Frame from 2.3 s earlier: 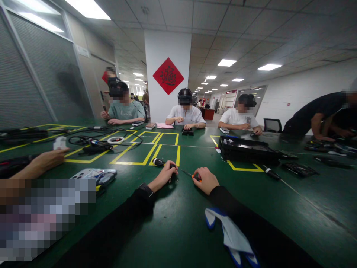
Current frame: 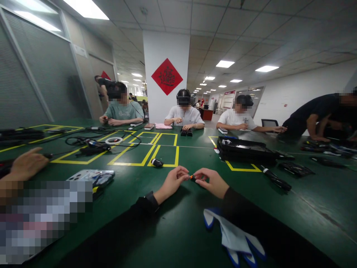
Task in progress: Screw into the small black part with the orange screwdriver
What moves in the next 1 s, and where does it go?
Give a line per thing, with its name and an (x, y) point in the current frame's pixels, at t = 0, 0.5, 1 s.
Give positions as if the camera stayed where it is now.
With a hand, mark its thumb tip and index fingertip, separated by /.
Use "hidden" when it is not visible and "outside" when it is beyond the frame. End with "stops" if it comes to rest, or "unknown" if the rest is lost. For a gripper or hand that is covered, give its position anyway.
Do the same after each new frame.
left hand: (189, 176)/(189, 173) (175, 167)/(177, 161) (162, 167)/(164, 162)
right hand: (198, 180)/(195, 176) (195, 168)/(194, 169) (271, 176)/(272, 176)

